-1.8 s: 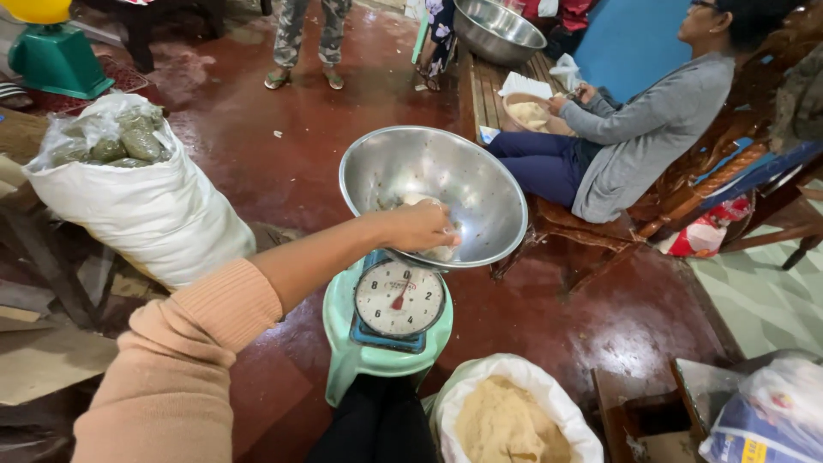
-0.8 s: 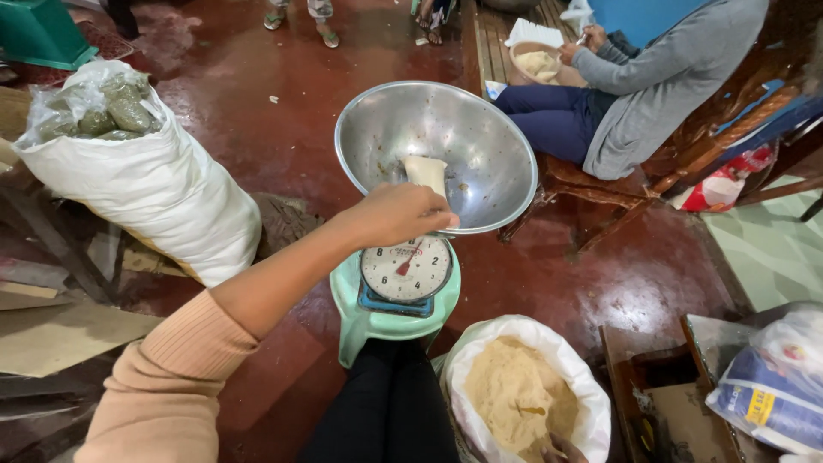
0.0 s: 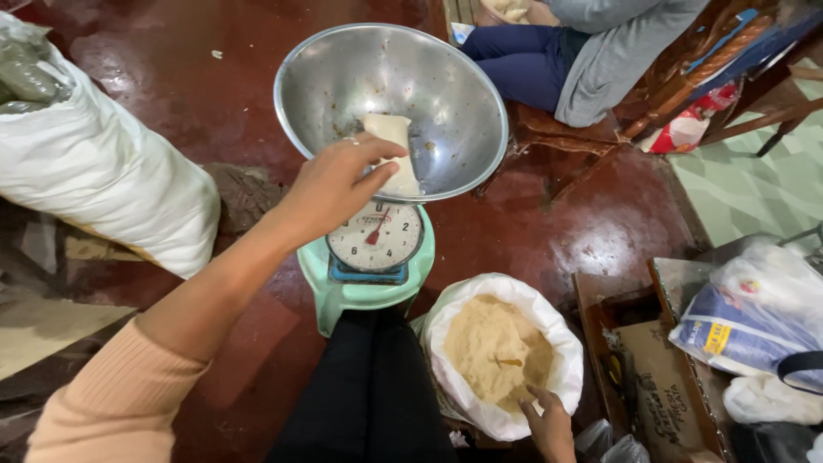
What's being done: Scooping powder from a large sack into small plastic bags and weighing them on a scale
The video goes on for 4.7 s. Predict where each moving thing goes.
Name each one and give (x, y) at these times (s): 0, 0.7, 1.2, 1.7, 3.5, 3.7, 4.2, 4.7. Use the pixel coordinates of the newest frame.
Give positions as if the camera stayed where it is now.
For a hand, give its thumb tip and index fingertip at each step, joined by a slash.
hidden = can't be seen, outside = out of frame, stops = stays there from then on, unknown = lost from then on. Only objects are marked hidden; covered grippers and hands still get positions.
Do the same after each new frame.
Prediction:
gold spoon: (509, 363) (508, 368) (511, 346) hidden (532, 356) (536, 351) (542, 365) (557, 344)
left hand: (392, 164)/(405, 154) (371, 179)/(381, 161) (429, 352)/(439, 354) (415, 314)/(417, 306) (411, 156)/(417, 150) (396, 155)/(413, 135) (405, 166)/(398, 174) (410, 187)/(427, 191)
right hand: (520, 399)/(528, 387) (512, 367)/(531, 351) (509, 336)/(506, 341) (528, 319)/(529, 312) (560, 366)/(554, 372) (567, 360)/(562, 351) (561, 357)/(564, 354) (597, 355)/(594, 347)

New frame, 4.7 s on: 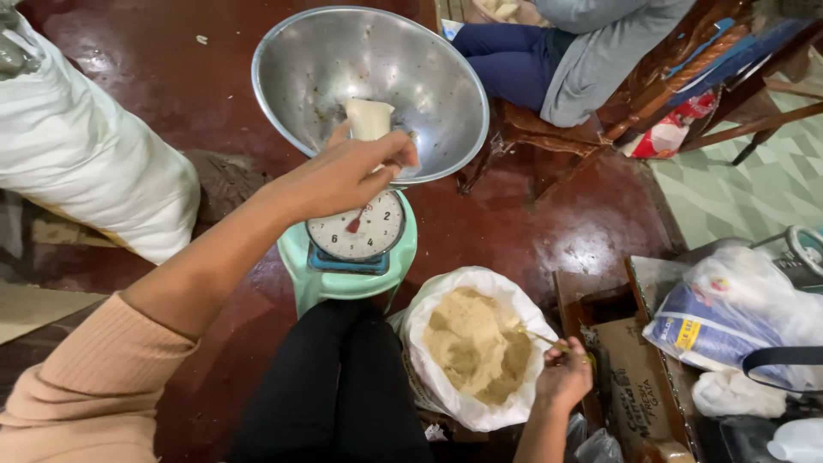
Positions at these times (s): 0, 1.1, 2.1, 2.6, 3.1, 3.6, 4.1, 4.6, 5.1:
small plastic bag of powder: (370, 126) (376, 139) (368, 152) (376, 141) (371, 134) (390, 128) (387, 162) (373, 137) (372, 139)
gold spoon: (535, 336) (541, 281) (492, 343) (522, 241) (452, 148) (385, 87) (425, 146) (544, 255) (473, 352)
left hand: (391, 168)/(409, 173) (366, 154)/(361, 154) (362, 156)/(365, 157) (365, 161)/(376, 151) (375, 164)/(391, 143) (384, 100)/(413, 82) (388, 136)/(407, 119) (365, 166)/(400, 147) (372, 184)/(378, 162)
right hand: (574, 346)/(571, 339) (595, 286)/(586, 279) (520, 342)/(519, 332) (584, 237)/(573, 229) (515, 122)/(501, 119) (397, 116)/(374, 100) (481, 137)/(461, 131) (613, 275)/(609, 263) (493, 335)/(481, 340)

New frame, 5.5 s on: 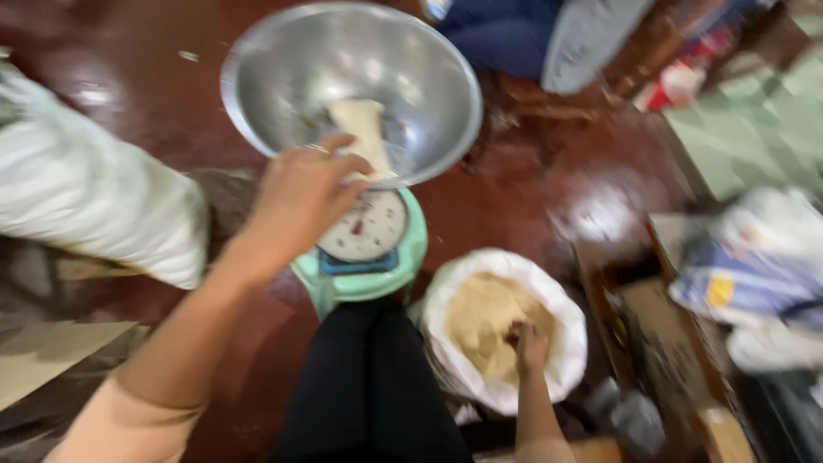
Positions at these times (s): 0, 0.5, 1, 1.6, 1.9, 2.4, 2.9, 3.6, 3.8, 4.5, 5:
gold spoon: (509, 337) (545, 305) (556, 235) (432, 144) (377, 163) (567, 208) (506, 340) (506, 332) (537, 300) (411, 149) (423, 151)
left hand: (358, 185)/(369, 175) (370, 160)/(371, 158) (368, 160)/(381, 149) (371, 155)/(391, 143) (372, 155)/(392, 139) (346, 173)/(349, 146) (376, 183)/(371, 137) (382, 171)/(382, 126) (373, 165)/(389, 155) (361, 169)/(376, 151) (361, 174)/(376, 148)
right hand: (527, 319)/(513, 322) (597, 302)/(577, 301) (637, 221)/(609, 220) (503, 97)/(475, 110) (394, 184)/(386, 185) (645, 240)/(622, 226) (513, 324)/(508, 322) (526, 323)/(517, 321) (582, 291)/(563, 295) (441, 115)/(431, 128) (477, 108)/(460, 122)

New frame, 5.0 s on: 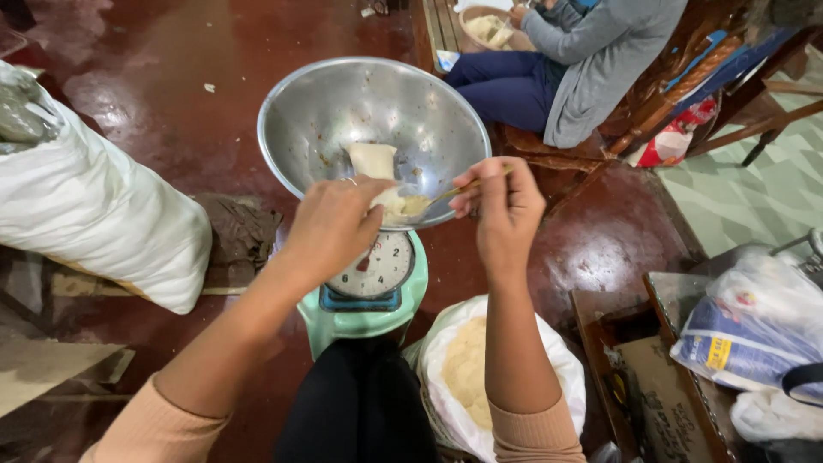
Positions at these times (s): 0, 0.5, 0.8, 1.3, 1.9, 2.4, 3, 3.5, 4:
gold spoon: (440, 197) (455, 203) (507, 228) (519, 358) (509, 374) (533, 326) (449, 205) (407, 203) (457, 205)
left hand: (377, 213)/(393, 190) (373, 227)/(379, 174) (380, 215)/(384, 185) (382, 203)/(379, 187) (366, 204)/(356, 220) (379, 212)/(381, 199) (367, 234)/(377, 230) (369, 227)/(379, 219) (374, 235)/(377, 178)
right hand: (493, 162)/(475, 173) (537, 179)/(510, 183) (617, 221)/(583, 219) (534, 349)/(523, 350) (524, 345)/(516, 356) (594, 317)/(576, 319) (524, 174)/(505, 178) (435, 164)/(424, 175) (531, 178)/(508, 180)

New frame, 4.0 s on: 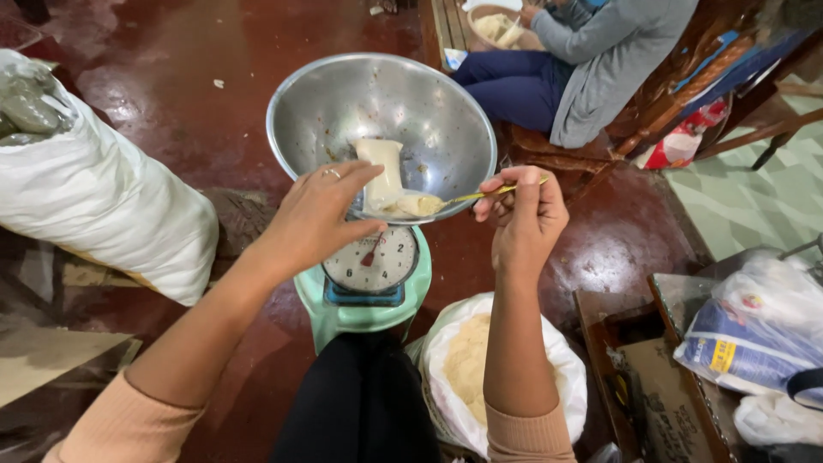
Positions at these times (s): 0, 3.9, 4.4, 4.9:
gold spoon: (460, 199) hidden hidden (549, 357)
left hand: (378, 227)/(382, 171) outside unknown
right hand: (534, 172)/(511, 174) (393, 394)/(378, 383) (510, 379)/(515, 368) (552, 359)/(549, 347)

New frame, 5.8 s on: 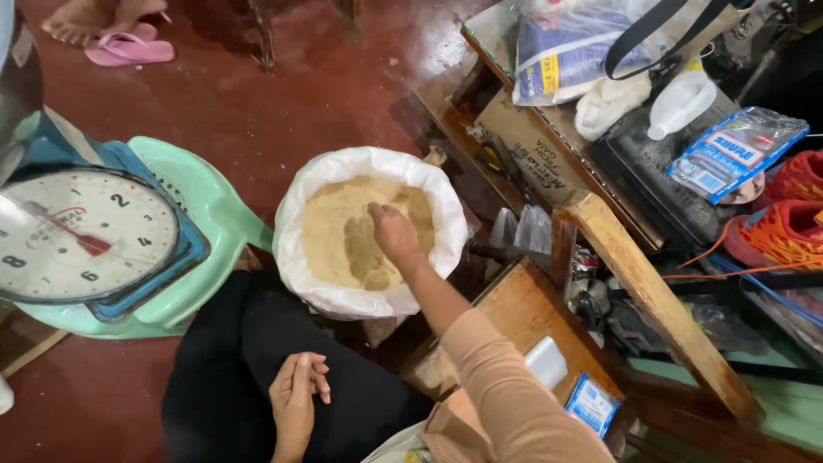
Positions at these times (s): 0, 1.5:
right hand: (374, 216)/(371, 205) (400, 214)/(400, 201)

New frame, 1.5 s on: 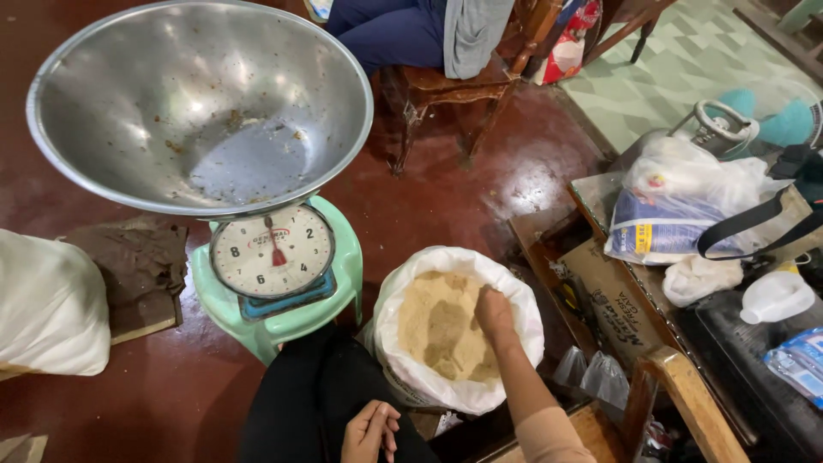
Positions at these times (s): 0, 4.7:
left hand: (386, 405)/(398, 417) (452, 410)/(466, 420)
right hand: (482, 314)/(484, 303) outside

